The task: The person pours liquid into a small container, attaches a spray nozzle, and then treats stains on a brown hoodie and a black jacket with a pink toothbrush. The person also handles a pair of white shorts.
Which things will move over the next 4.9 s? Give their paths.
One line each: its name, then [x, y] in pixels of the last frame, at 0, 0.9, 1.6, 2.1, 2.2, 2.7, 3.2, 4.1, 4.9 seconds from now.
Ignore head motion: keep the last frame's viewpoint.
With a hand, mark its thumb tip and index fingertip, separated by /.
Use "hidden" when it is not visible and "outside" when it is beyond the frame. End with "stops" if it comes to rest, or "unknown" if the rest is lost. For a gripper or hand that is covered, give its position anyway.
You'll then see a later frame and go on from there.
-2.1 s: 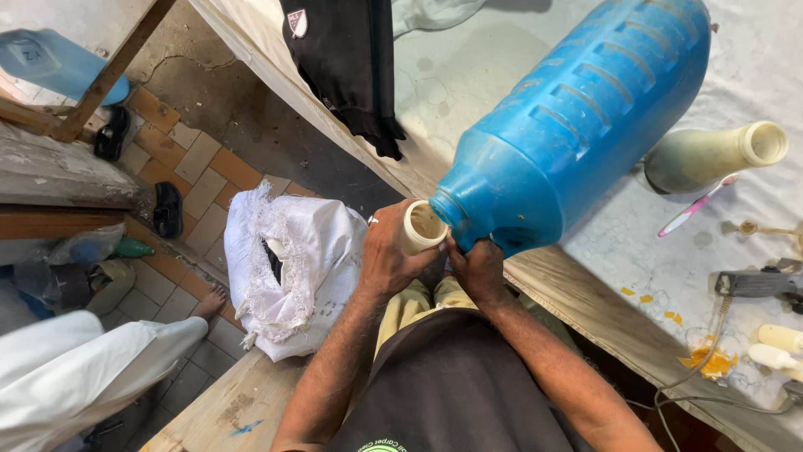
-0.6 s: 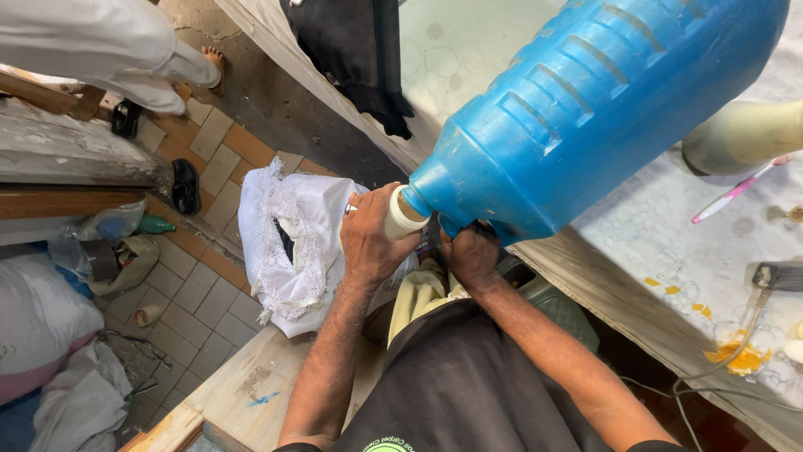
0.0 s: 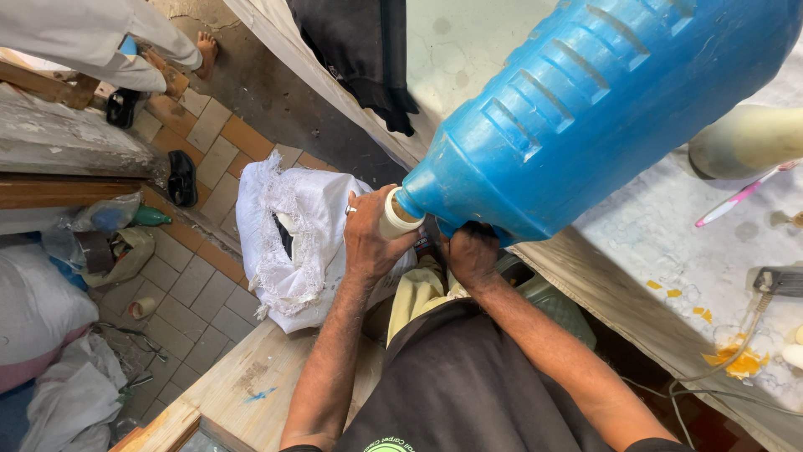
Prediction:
large blue plastic jug: [602, 113] [586, 114] [578, 114] [577, 117] [577, 119] [573, 124] [573, 124] [577, 123] [529, 106]
off-white plastic spray container: [398, 216] [387, 212] [382, 211] [382, 210] [382, 210] [382, 210] [383, 208] [383, 206] [368, 227]
left hand: [418, 227]/[396, 188] [410, 227]/[386, 187] [403, 224]/[382, 185] [401, 225]/[383, 185] [401, 225]/[383, 185] [403, 224]/[382, 183] [402, 223]/[383, 184] [403, 220]/[385, 182] [395, 237]/[363, 196]
right hand: [443, 227]/[458, 231] [435, 225]/[451, 219] [437, 227]/[445, 221] [435, 227]/[445, 223] [437, 225]/[445, 223] [439, 224]/[446, 227] [438, 226]/[444, 227] [432, 223]/[444, 226] [428, 243]/[448, 233]

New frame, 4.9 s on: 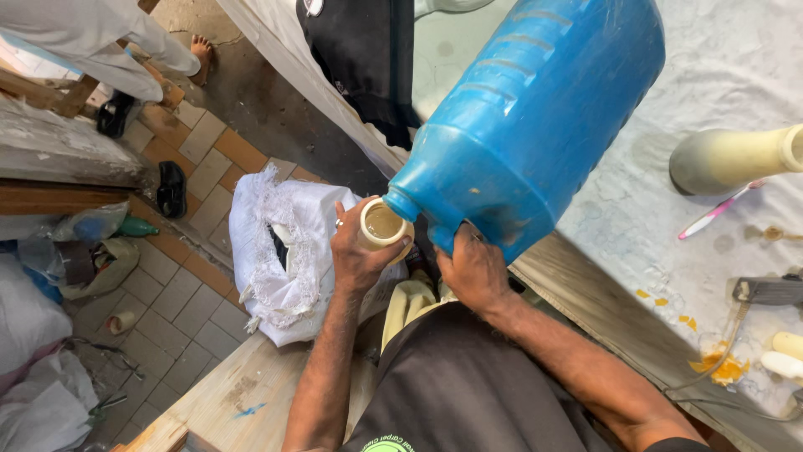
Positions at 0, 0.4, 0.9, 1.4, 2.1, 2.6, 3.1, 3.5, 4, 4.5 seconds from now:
large blue plastic jug: [533, 119] [529, 150] [446, 242] [408, 209] [438, 156] [439, 157] hidden hidden hidden hidden
off-white plastic spray container: [381, 229] [314, 271] [310, 304] [316, 312] [371, 257] [378, 252] [387, 238] [411, 232] [567, 175] [656, 149]
left hand: [407, 238]/[377, 198] [336, 281]/[299, 256] [334, 315]/[293, 289] [333, 307]/[297, 287] [383, 247]/[359, 224] [390, 240]/[369, 220] [399, 225]/[380, 204] [431, 222]/[410, 190] [642, 196]/[658, 127] [739, 171]/[762, 119]
right hand: [436, 247]/[455, 236] [457, 290]/[477, 235] [440, 407]/[449, 370] [400, 230]/[409, 231] [439, 140]/[448, 142] [441, 119]/[454, 115] [445, 137]/[464, 123] [441, 271]/[431, 253] [581, 272]/[578, 265] outside

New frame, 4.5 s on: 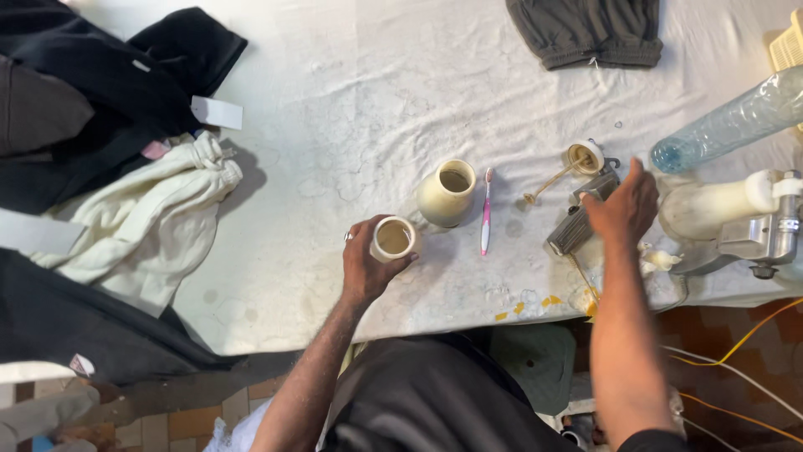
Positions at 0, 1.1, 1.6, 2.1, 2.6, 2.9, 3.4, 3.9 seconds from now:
grey spray gun head with dip tube: [587, 205] [525, 304] [531, 257] [527, 251] stops
left hand: [414, 257]/[390, 220] [373, 272]/[370, 210] [379, 272]/[364, 215] [389, 269]/[368, 210] [367, 271]/[351, 222] [364, 267]/[350, 222] [365, 264]/[353, 219] [369, 265]/[357, 219]
right hand: [579, 194]/[634, 157] [470, 283]/[532, 240] [506, 256]/[553, 200] [485, 241]/[517, 199] [369, 249]/[393, 221] [362, 244]/[391, 222] [363, 242]/[385, 222] [369, 250]/[386, 228]

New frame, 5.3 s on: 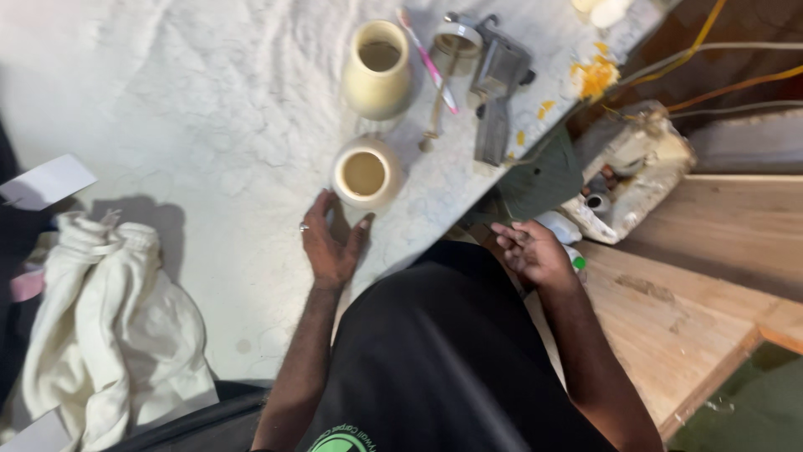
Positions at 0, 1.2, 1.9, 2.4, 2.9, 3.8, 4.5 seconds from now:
left hand: [366, 222]/[324, 191] [369, 222]/[330, 195] [365, 224]/[327, 196] [363, 219]/[307, 179] [383, 212]/[337, 137] [352, 210]/[295, 157] [345, 199]/[294, 156]
right hand: [519, 220]/[508, 222] [519, 243]/[520, 247] [477, 228]/[489, 201] [458, 229]/[458, 219] [393, 216]/[393, 196] [387, 187]/[397, 171] [375, 154]/[353, 136]

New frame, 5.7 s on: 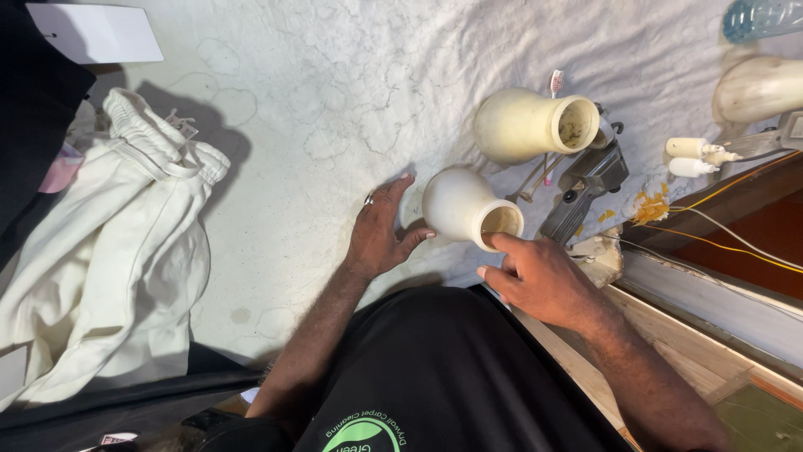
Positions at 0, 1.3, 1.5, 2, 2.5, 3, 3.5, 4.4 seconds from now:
left hand: [434, 239]/[407, 176] [440, 240]/[421, 188] [439, 241]/[419, 190] [436, 244]/[409, 192] [433, 242]/[409, 191] [436, 242]/[410, 192] [437, 243]/[415, 195] [450, 254]/[437, 207]
right hand: [483, 273]/[488, 249] [503, 307]/[516, 269] [548, 245]/[551, 241] [530, 216]/[532, 214] [541, 196]/[537, 195] [576, 234]/[555, 244] [507, 302]/[510, 297] [549, 222]/[552, 229]

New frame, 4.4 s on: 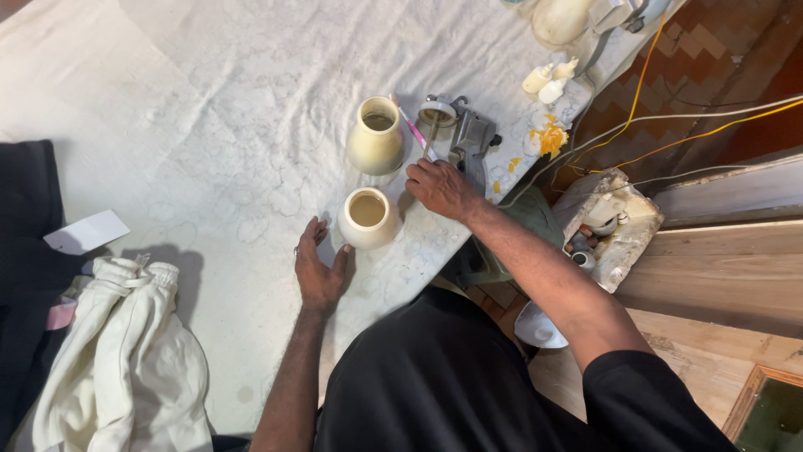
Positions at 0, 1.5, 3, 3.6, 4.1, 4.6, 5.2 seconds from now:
left hand: [347, 248]/[314, 219] [352, 237]/[311, 212] [384, 226]/[353, 192] [391, 231]/[353, 197] [391, 231]/[354, 196] [382, 233]/[343, 196] [369, 227]/[335, 187]
right hand: [415, 186]/[420, 190] [479, 167]/[490, 123] [372, 257]/[351, 211] [397, 224]/[385, 206] [421, 206]/[406, 211] [421, 216]/[421, 208] [400, 224]/[416, 210]

